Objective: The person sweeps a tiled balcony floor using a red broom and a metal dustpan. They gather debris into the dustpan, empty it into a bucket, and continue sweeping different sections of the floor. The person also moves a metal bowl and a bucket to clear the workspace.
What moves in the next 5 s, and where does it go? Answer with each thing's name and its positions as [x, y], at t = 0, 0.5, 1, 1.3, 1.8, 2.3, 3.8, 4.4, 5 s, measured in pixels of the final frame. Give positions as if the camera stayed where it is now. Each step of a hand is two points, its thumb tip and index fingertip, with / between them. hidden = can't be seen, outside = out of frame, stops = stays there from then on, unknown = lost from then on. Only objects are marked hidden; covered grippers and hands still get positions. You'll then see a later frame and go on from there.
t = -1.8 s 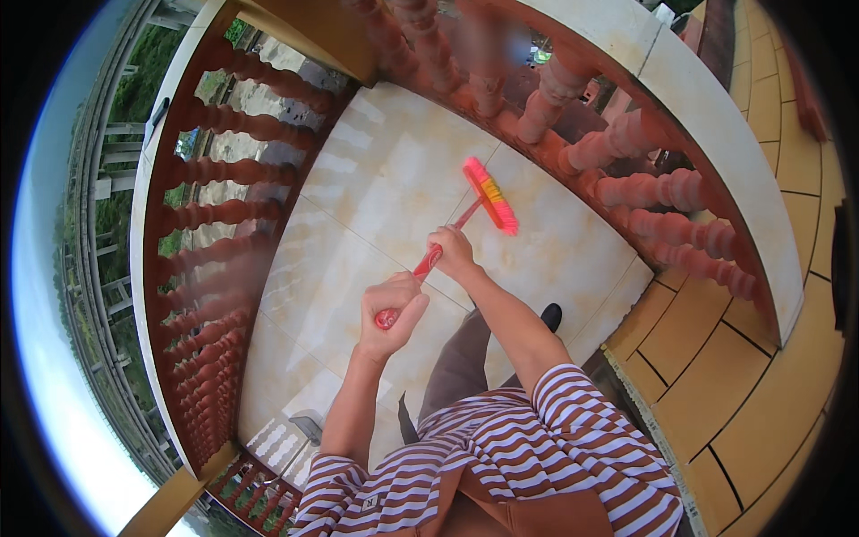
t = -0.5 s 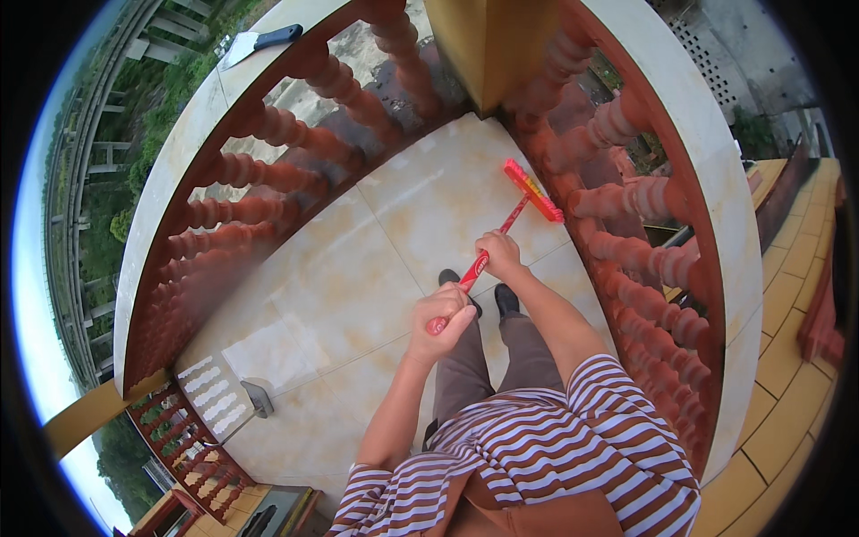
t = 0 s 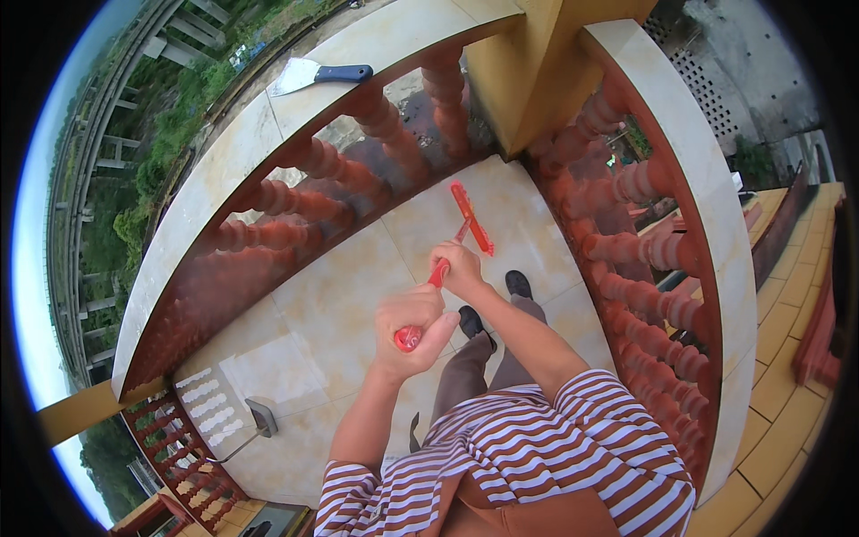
red broom: [462, 232] [472, 98] [491, 73] [496, 66] [491, 72] [480, 79] [456, 133] [412, 103] [432, 104]
left hand: [451, 312]/[425, 331] [490, 73]/[473, 85] [561, 104]/[547, 105] [546, 106]/[533, 106] [563, 116]/[548, 117] [564, 121]/[555, 121] [556, 99]/[548, 107] [490, 91]/[476, 98] [491, 124]/[476, 126]
right hand: [434, 267]/[438, 267] [462, 123]/[462, 126] [468, 98]/[472, 94] [477, 115]/[481, 112] [486, 118]/[486, 118] [488, 116]/[486, 117] [482, 165]/[481, 166] [430, 138]/[434, 144] [414, 121]/[418, 120]

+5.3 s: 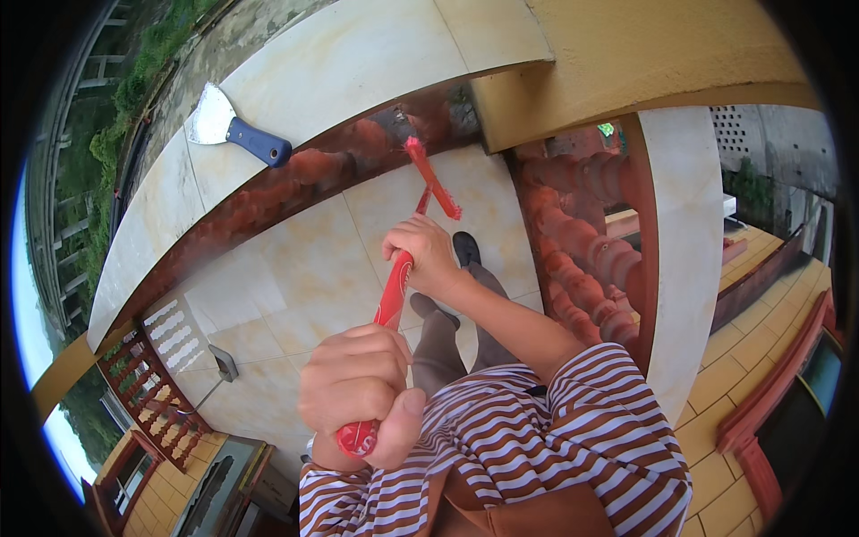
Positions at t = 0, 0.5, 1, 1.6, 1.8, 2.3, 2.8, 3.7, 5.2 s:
red broom: [421, 205] [478, 179] [481, 196] [463, 222] [365, 243] [422, 274] [278, 325] [248, 267] [290, 312]
left hand: [427, 384]/[386, 406] [465, 259]/[439, 285] [474, 290]/[443, 323] [425, 333]/[407, 355] [357, 330]/[345, 350] [385, 374]/[369, 386] [284, 420]/[272, 430] [208, 334]/[207, 359] [344, 402]/[331, 383]
right hand: [399, 245]/[398, 248] [434, 199]/[438, 199] [446, 226]/[452, 227] [431, 259]/[435, 260] [357, 277]/[359, 276] [420, 290]/[423, 293] [309, 323]/[311, 324] [297, 285]/[296, 283] [350, 324]/[351, 300]

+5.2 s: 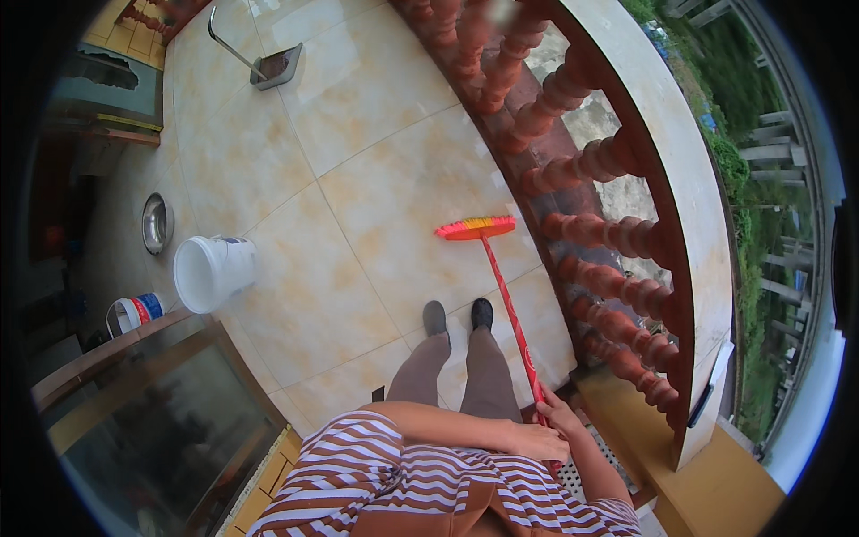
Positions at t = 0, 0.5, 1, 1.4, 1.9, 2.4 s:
red broom: [510, 309] [465, 132] [479, 220] [447, 144] [392, 33] [399, 47]
left hand: [532, 470]/[555, 461] [406, 353]/[405, 352] [397, 363]/[398, 366] [353, 347]/[355, 350] [281, 281]/[283, 283] [297, 194]/[299, 199]
right hand: [536, 405]/[539, 383] [504, 202]/[499, 189] [537, 298]/[531, 278] [513, 232]/[507, 213] [416, 61]/[416, 53] [440, 88]/[437, 79]

